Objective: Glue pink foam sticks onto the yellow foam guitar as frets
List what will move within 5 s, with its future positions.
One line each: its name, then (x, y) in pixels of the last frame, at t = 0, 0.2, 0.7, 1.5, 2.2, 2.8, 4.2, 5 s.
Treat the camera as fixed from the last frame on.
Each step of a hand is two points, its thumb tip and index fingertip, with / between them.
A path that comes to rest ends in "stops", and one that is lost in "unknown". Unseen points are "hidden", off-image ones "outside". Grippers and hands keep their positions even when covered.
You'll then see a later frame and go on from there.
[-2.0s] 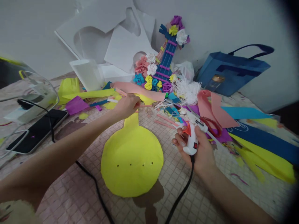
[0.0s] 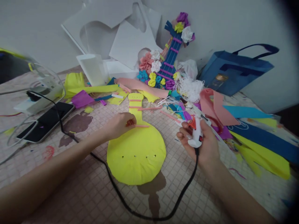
white hot glue gun: (197, 126) (195, 126) (179, 123) (180, 124) (167, 142) (164, 143) (181, 128) (173, 136)
pink foam stick: (140, 126) (138, 127) (139, 127) (139, 128) (138, 118) (139, 120) (141, 125) (139, 124)
left hand: (134, 125)/(134, 126) (132, 120)/(132, 121) (133, 124)/(134, 127) (134, 126)/(135, 128) (138, 121)/(138, 123) (139, 122)/(139, 124) (140, 128)/(141, 131) (139, 127)/(140, 130)
right hand: (200, 120)/(193, 123) (199, 121)/(190, 124) (180, 125)/(170, 132) (179, 128)/(172, 137) (163, 152)/(164, 150) (161, 153)/(163, 152) (174, 137)/(175, 147) (168, 146)/(169, 147)

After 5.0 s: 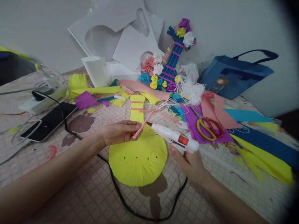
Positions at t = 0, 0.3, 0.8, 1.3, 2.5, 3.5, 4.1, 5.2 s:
white hot glue gun: (176, 138) (171, 143) (164, 152) (168, 148) (182, 132) (185, 134) (193, 125) (188, 125)
left hand: (142, 128)/(143, 131) (142, 127)/(143, 130) (141, 127)/(141, 132) (142, 128)/(143, 130) (143, 131)/(142, 135) (138, 127)/(136, 130) (135, 126)/(135, 129) (135, 127)/(135, 130)
right hand: (170, 147)/(171, 149) (166, 154)/(169, 156) (162, 160)/(168, 163) (164, 155)/(168, 159) (176, 141)/(176, 145) (179, 143)/(175, 152) (190, 129)/(181, 133) (185, 127)/(181, 128)

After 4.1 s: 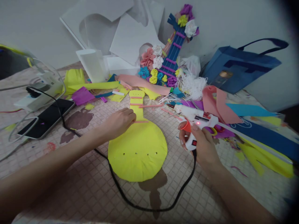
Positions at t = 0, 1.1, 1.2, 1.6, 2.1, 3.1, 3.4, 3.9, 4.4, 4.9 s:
white hot glue gun: (194, 120) (188, 120) (184, 123) (183, 123) (183, 122) (184, 122) (185, 121) (186, 121) (188, 121) (196, 120)
left hand: (134, 122)/(134, 126) (134, 123)/(134, 126) (135, 123)/(134, 126) (148, 142)/(144, 121) (156, 145)/(148, 124) (155, 143)/(147, 124) (155, 143)/(147, 124) (154, 141)/(146, 120) (149, 144)/(139, 124) (147, 139)/(139, 119)
right hand: (191, 125)/(181, 128) (185, 122)/(181, 124) (181, 123)/(179, 124) (179, 123)/(177, 124) (180, 123)/(179, 125) (182, 123)/(180, 124) (183, 122)/(180, 123) (183, 123)/(179, 122) (185, 122)/(181, 122) (194, 119)/(190, 120)

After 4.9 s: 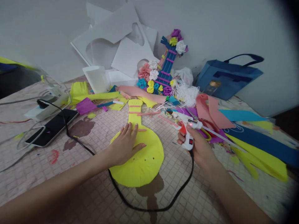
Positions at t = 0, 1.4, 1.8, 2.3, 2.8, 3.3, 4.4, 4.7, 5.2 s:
white hot glue gun: (188, 126) (201, 126) (187, 130) (181, 130) (180, 130) (178, 131) (163, 153) (162, 153) (168, 146)
longer pink foam stick: hidden (165, 120) (139, 138) (137, 140) (139, 139) (138, 138) (136, 129) (136, 130) (138, 132)
left hand: (145, 144)/(138, 126) (157, 118)/(158, 119) (133, 138)/(132, 140) (129, 135)/(130, 137) (135, 138)/(136, 141) (135, 137)/(135, 140) (137, 130)/(137, 132) (137, 130)/(138, 133) (138, 132)/(141, 133)
right hand: (185, 125)/(183, 125) (203, 122)/(198, 124) (187, 127)/(180, 128) (180, 130)/(173, 130) (180, 130)/(173, 131) (177, 132)/(173, 137) (159, 162)/(160, 160) (159, 162)/(160, 162) (163, 156)/(167, 158)

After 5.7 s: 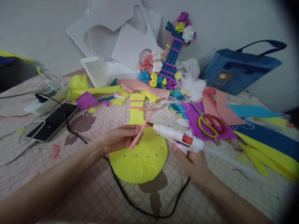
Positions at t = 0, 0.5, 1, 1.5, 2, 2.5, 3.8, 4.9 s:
white hot glue gun: (179, 138) (187, 133) (188, 133) (182, 136) (172, 148) (165, 158) (183, 137) hidden
left hand: (142, 132)/(146, 132) (143, 134)/(146, 133) (142, 135)/(142, 137) (141, 133)/(145, 134) (140, 132)/(141, 133) (139, 130)/(138, 134) (140, 135)/(142, 136) (136, 130)/(135, 132)
right hand: (171, 147)/(170, 145) (177, 142)/(175, 143) (178, 142)/(179, 150) (174, 146)/(168, 139) (167, 158)/(170, 161) (162, 168)/(166, 170) (174, 146)/(172, 151) unknown

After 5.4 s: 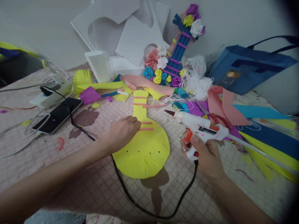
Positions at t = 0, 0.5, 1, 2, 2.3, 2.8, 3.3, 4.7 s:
white hot glue gun: (200, 128) (201, 127) (201, 128) (199, 126) (182, 123) (166, 123) (165, 124) (195, 125)
longer pink foam stick: (143, 129) (143, 130) (143, 130) (144, 131) (144, 131) (130, 131) stops
left hand: (140, 130)/(138, 135) (139, 129)/(137, 133) (139, 128)/(137, 132) (140, 131)/(139, 135) (138, 132)/(142, 131) (145, 145)/(151, 136) (138, 144)/(146, 136) (141, 106)/(145, 106)
right hand: (191, 136)/(186, 145) (191, 136)/(185, 144) (191, 135)/(186, 146) (189, 134)/(184, 144) (180, 126)/(174, 128) (163, 125)/(158, 123) (161, 126)/(156, 125) (196, 124)/(187, 126)

